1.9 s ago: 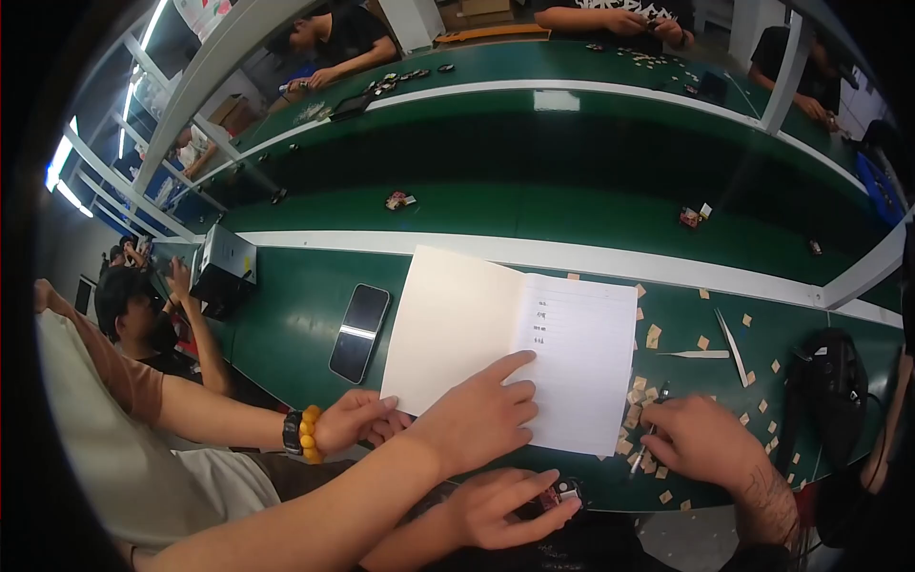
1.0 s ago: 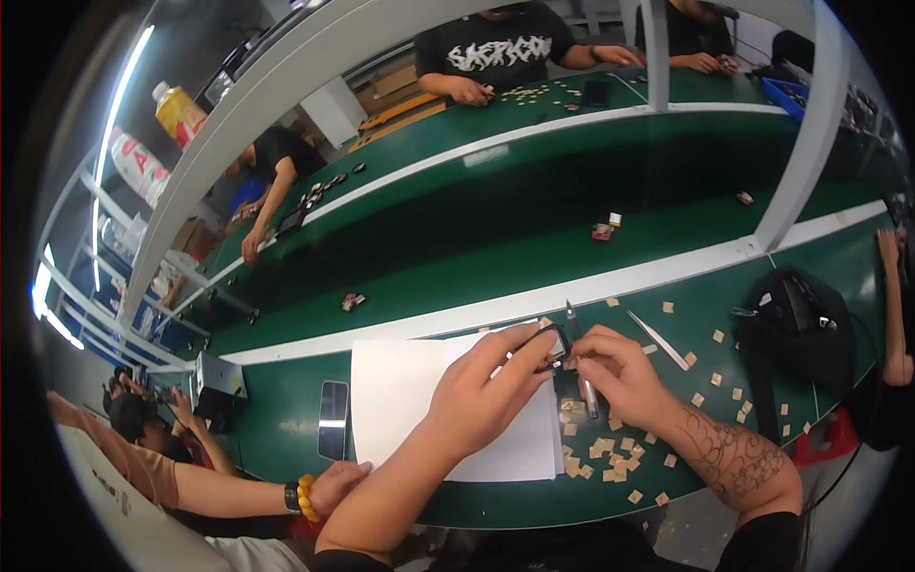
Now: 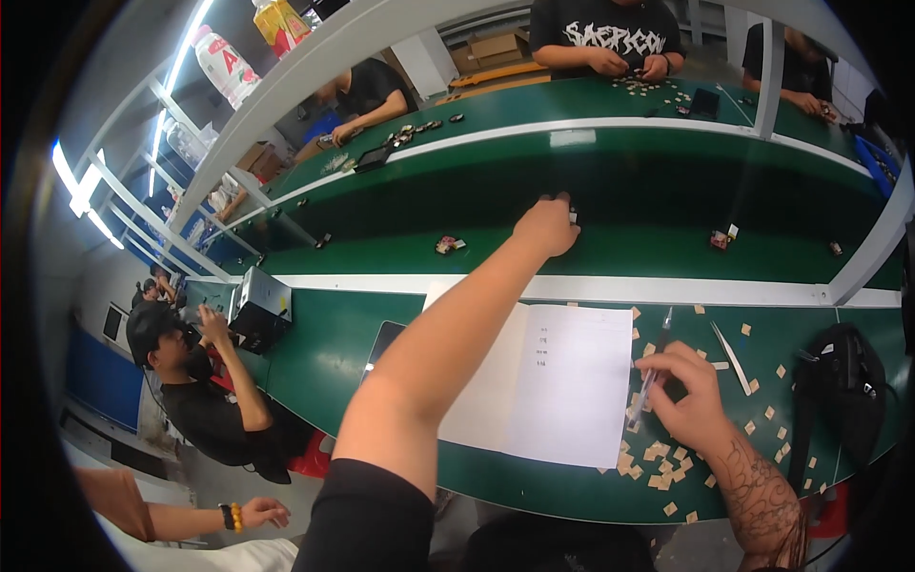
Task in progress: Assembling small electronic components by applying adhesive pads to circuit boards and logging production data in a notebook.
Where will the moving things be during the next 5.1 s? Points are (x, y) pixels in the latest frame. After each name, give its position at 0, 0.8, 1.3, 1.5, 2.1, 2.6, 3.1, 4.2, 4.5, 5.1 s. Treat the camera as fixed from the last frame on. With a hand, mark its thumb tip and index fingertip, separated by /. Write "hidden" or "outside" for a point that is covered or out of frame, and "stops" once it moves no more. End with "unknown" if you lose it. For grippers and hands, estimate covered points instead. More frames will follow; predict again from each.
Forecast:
clear pen with black tip: (648, 375) (632, 394) (608, 370) (604, 364) (609, 375) stops
left hand: (576, 230)/(566, 203) (547, 409)/(541, 346) (563, 443)/(578, 400) (563, 448)/(576, 401) (557, 451)/(567, 404) (554, 451)/(566, 408) unknown
right hand: (653, 385)/(640, 366) (614, 401)/(607, 374) (578, 353)/(565, 360) (578, 349)/(566, 357) (572, 366)/(575, 380) (567, 355)/(572, 376) (568, 365)/(571, 375) stops

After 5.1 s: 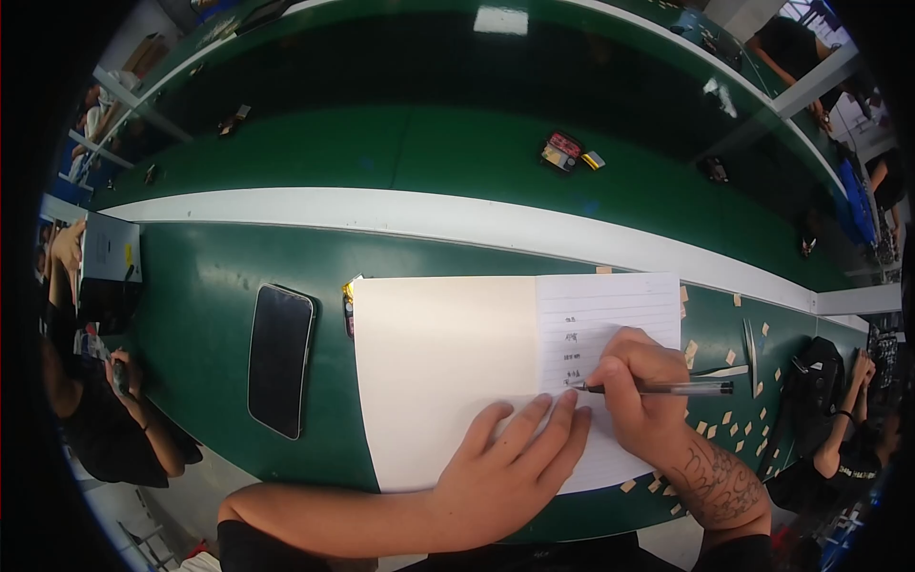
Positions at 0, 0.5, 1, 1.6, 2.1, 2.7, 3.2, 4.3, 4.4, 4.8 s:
clear pen with black tip: (652, 388) (656, 388) (656, 388) (658, 387) (662, 384) (660, 387) (662, 386) (582, 434) (565, 427) (561, 440)
right hand: (596, 363)/(596, 383) (601, 359)/(600, 380) (601, 359)/(600, 382) (606, 357)/(605, 380) (613, 353)/(609, 378) (610, 354)/(607, 381) (612, 354)/(609, 380) (559, 386)/(547, 360) (544, 385)/(530, 357) (612, 373)/(605, 342)

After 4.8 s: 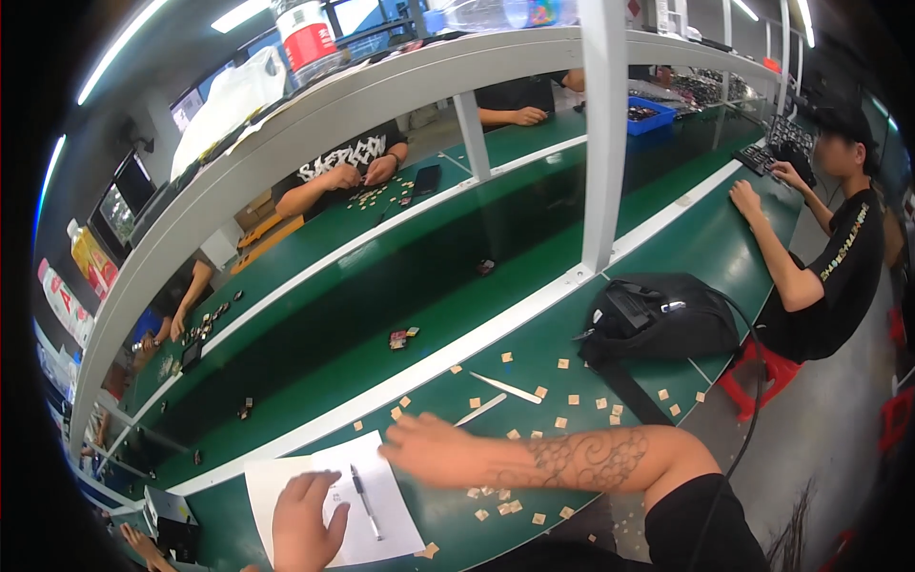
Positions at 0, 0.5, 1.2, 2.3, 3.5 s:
black circuit module with battery: (399, 339) (399, 339) (399, 339) (448, 300) (323, 463)
metal tweezers: (482, 409) hidden hidden (464, 411) (478, 383)
left hand: (347, 510)/(340, 480) (536, 282)/(530, 274) (607, 229)/(600, 200) (462, 321)/(455, 302) (337, 471)/(303, 438)
right hand: (417, 464)/(393, 451) (442, 418)/(425, 409) (463, 432)/(447, 422) (471, 417)/(467, 412) (482, 410)/(477, 408)

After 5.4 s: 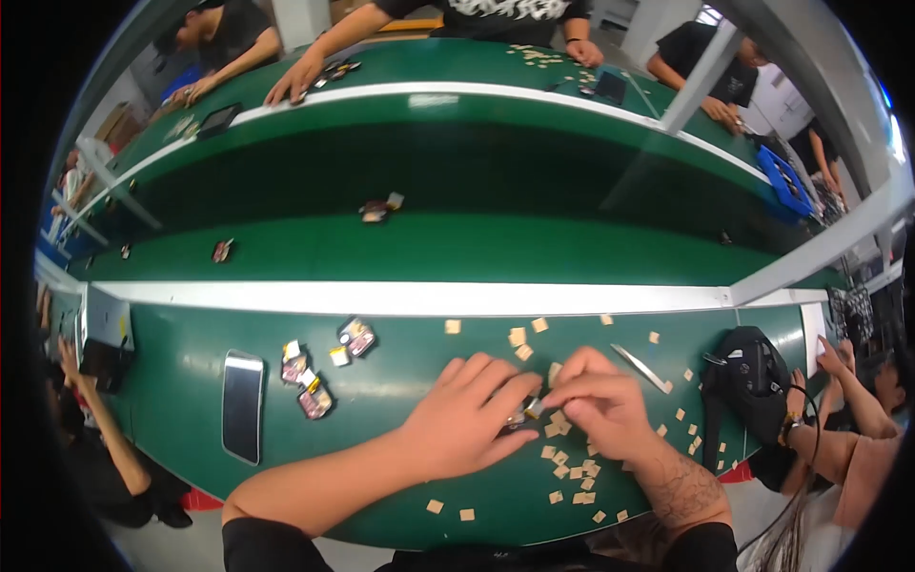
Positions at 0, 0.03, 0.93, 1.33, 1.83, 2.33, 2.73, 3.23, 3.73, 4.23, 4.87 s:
black circuit module with battery: (520, 413) (522, 413) (528, 409) (550, 411) (506, 412) (565, 412) (518, 409) (494, 411) (533, 405) (504, 408) (498, 411)
left hand: (525, 438)/(538, 384) (527, 439)/(535, 390) (518, 424)/(517, 417) (543, 434)/(546, 430) (500, 444)/(499, 427) (553, 438)/(552, 423) (506, 431)/(523, 389) (491, 437)/(496, 399) (514, 432)/(524, 394) (505, 431)/(507, 384) (492, 442)/(496, 427)
right hand: (559, 410)/(541, 401) (555, 416)/(538, 406) (545, 420)/(549, 403) (567, 407)/(566, 397) (532, 379)/(528, 377) (585, 411)/(577, 413) (535, 436)/(524, 414) (542, 429)/(532, 416) (559, 424)/(551, 412) (529, 410)/(535, 390) (534, 419)/(520, 407)

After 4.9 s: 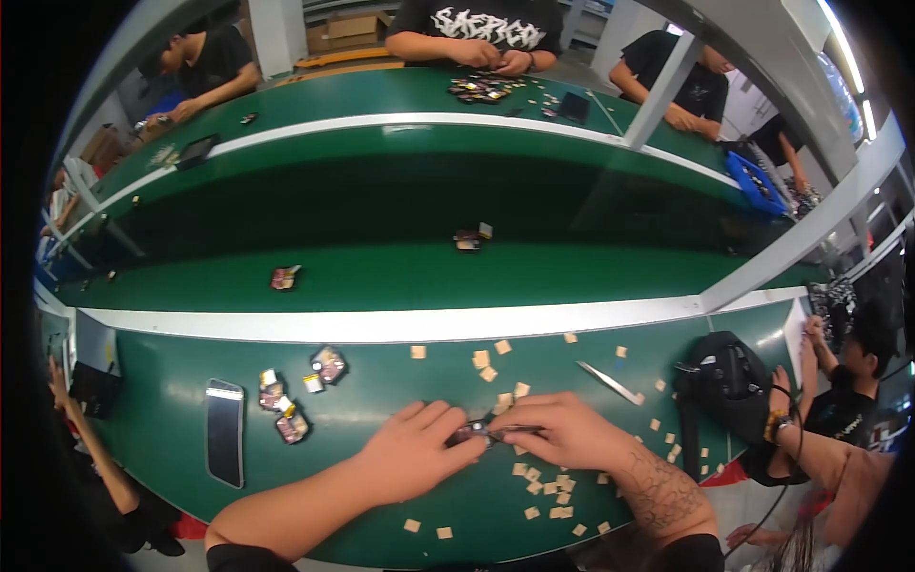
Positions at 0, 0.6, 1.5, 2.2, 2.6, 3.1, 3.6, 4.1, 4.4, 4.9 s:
metal tweezers: (520, 429) (515, 431) (516, 435) (540, 427) (517, 434) (519, 430) (519, 436) (532, 419) (523, 416) (508, 415)
left hand: (469, 461)/(471, 446) (464, 455)/(481, 440) (481, 458)/(475, 433) (481, 460)/(484, 444) (480, 458)/(477, 444) (480, 457)/(479, 434) (484, 458)/(480, 431) (477, 458)/(479, 436) (477, 458)/(484, 438) (468, 432)/(467, 410)
right hand: (507, 437)/(493, 426) (521, 440)/(504, 420) (502, 442)/(492, 425) (521, 438)/(507, 421) (508, 443)/(494, 425) (502, 440)/(494, 422) (502, 441)/(493, 425) (507, 423)/(506, 414) (505, 426)/(496, 409) (484, 430)/(483, 413)

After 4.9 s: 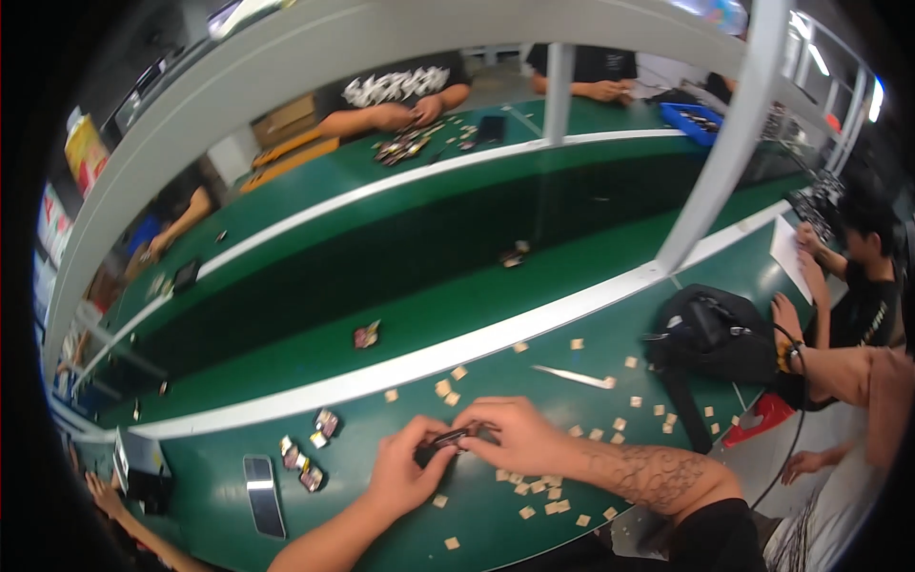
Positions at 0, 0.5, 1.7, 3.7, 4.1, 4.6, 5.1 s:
black circuit module with battery: (436, 445) hidden hidden (503, 291) stops
black circuit module with battery: (512, 257) (512, 257) (520, 277) (473, 458) (467, 454) stops
metal tweezers: (482, 429) hidden hidden (501, 427) (510, 422) (509, 429) (510, 432)
left hand: (453, 451)/(447, 433) (478, 282)/(457, 269) (522, 298)/(520, 254) (482, 478)/(459, 415) (477, 474)/(453, 434) (475, 474)/(472, 455) (474, 475)/(471, 455)
right hand: (463, 446)/(459, 432) (478, 378)/(470, 375) (482, 376)/(469, 366) (483, 448)/(477, 434) (493, 439)/(488, 432) (496, 444)/(479, 435) (498, 447)/(482, 436)

